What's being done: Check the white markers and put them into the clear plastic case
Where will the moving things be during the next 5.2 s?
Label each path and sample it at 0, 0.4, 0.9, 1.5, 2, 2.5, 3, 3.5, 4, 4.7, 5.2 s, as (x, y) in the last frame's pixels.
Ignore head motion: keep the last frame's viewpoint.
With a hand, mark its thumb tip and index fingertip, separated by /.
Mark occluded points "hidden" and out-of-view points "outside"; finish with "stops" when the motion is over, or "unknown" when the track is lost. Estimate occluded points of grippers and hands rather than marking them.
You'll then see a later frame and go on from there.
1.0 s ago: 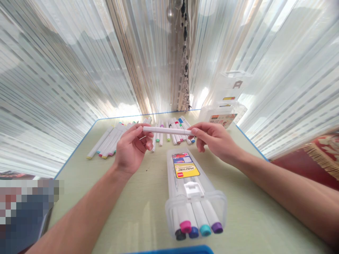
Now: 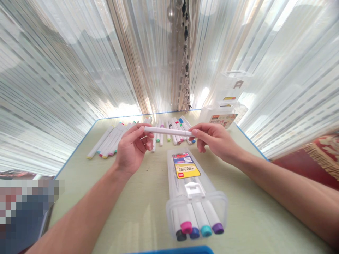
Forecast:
white marker with dark green cap: (168, 131) (168, 132) (168, 133) (168, 135) (174, 140) (174, 139) (172, 139) (172, 139) (172, 140) (172, 140) (175, 141)
left hand: (145, 128)/(150, 128) (145, 129)/(150, 128) (145, 128)/(154, 128) (145, 127)/(154, 128) (151, 130)/(161, 132) (151, 130)/(160, 132) (150, 129)/(159, 131) (149, 129)/(158, 130) (150, 130)/(158, 131) (150, 131)/(159, 132) (152, 132)/(161, 133)
right hand: (190, 131)/(189, 136) (190, 131)/(189, 138) (188, 134)/(188, 141) (186, 138)/(188, 145) (185, 141)/(188, 150) stops

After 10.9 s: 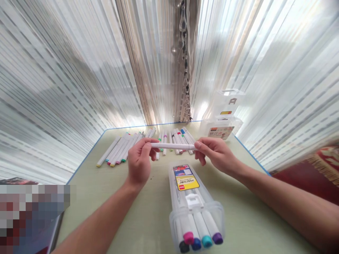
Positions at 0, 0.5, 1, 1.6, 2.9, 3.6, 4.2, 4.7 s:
left hand: (151, 143)/(158, 143) (153, 141)/(158, 143) (154, 145)/(159, 145) (156, 144)/(160, 145) (159, 147)/(161, 146) (164, 152)/(162, 146) (166, 154)/(165, 147) (160, 145)/(161, 142)
right hand: (194, 143)/(197, 156) (194, 144)/(194, 147) (195, 141)/(194, 145) (195, 141)/(193, 143) (195, 142)/(193, 142) (189, 153)/(188, 148) (191, 151)/(190, 144) (198, 159)/(194, 146)

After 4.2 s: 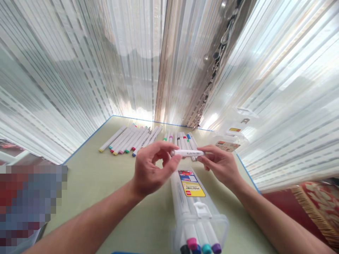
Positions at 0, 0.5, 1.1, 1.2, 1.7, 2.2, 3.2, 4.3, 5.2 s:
white marker with dark green cap: (188, 153) (185, 151) (177, 154) (181, 152) (192, 147) (204, 150) hidden (200, 227) (198, 222)
left hand: (178, 157)/(179, 150) (169, 145)/(170, 142) (171, 147)/(171, 143) (171, 145)/(170, 142) (184, 156)/(178, 145) (185, 160)/(182, 150) (179, 163)/(182, 166) stops
right hand: (198, 158)/(197, 151) (209, 169)/(207, 156) (210, 158)/(203, 152) (213, 160)/(205, 151) (211, 150)/(206, 149) (234, 154)/(228, 151) unknown

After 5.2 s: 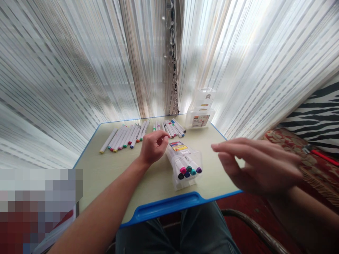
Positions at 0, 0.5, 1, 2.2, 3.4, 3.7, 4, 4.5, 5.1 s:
left hand: (166, 137)/(169, 140) (158, 131)/(155, 141) (141, 127)/(134, 136) (143, 130)/(143, 131) (150, 135)/(146, 135) (152, 134)/(147, 134) (136, 125)/(138, 125) (142, 133)/(142, 131) (145, 135)/(145, 132)
right hand: (216, 151)/(211, 150) (188, 114)/(193, 124) (180, 127)/(190, 133) (181, 126)/(191, 132) (181, 127)/(191, 133) (181, 127)/(190, 133) stops

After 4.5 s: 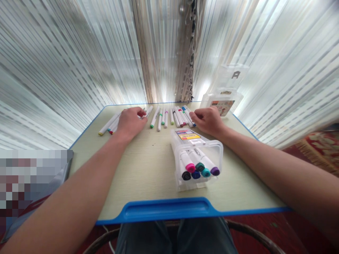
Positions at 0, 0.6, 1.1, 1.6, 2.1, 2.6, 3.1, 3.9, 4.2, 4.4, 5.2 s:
white marker with light green cap: (155, 118) (155, 118) (155, 118) (155, 118) (155, 118) (152, 109) (178, 105) (177, 114) (178, 116) (179, 117) (179, 122)
left hand: (145, 118)/(146, 115) (150, 121)/(149, 118) (150, 121)/(150, 118) (154, 117)/(152, 117) (157, 123)/(152, 124) (149, 113)/(147, 116) (161, 112)/(162, 110) (165, 114)/(165, 116) (166, 113)/(165, 120) (166, 114)/(163, 124) (168, 112)/(160, 132)
right hand: (192, 114)/(204, 122) (191, 115)/(202, 124) (191, 115)/(202, 123) (191, 116)/(201, 124) (190, 116)/(201, 124) (190, 116)/(199, 126) (191, 110)/(196, 96) (189, 111)/(197, 124) (190, 111)/(199, 126) (191, 110)/(200, 127) (190, 111)/(200, 129)

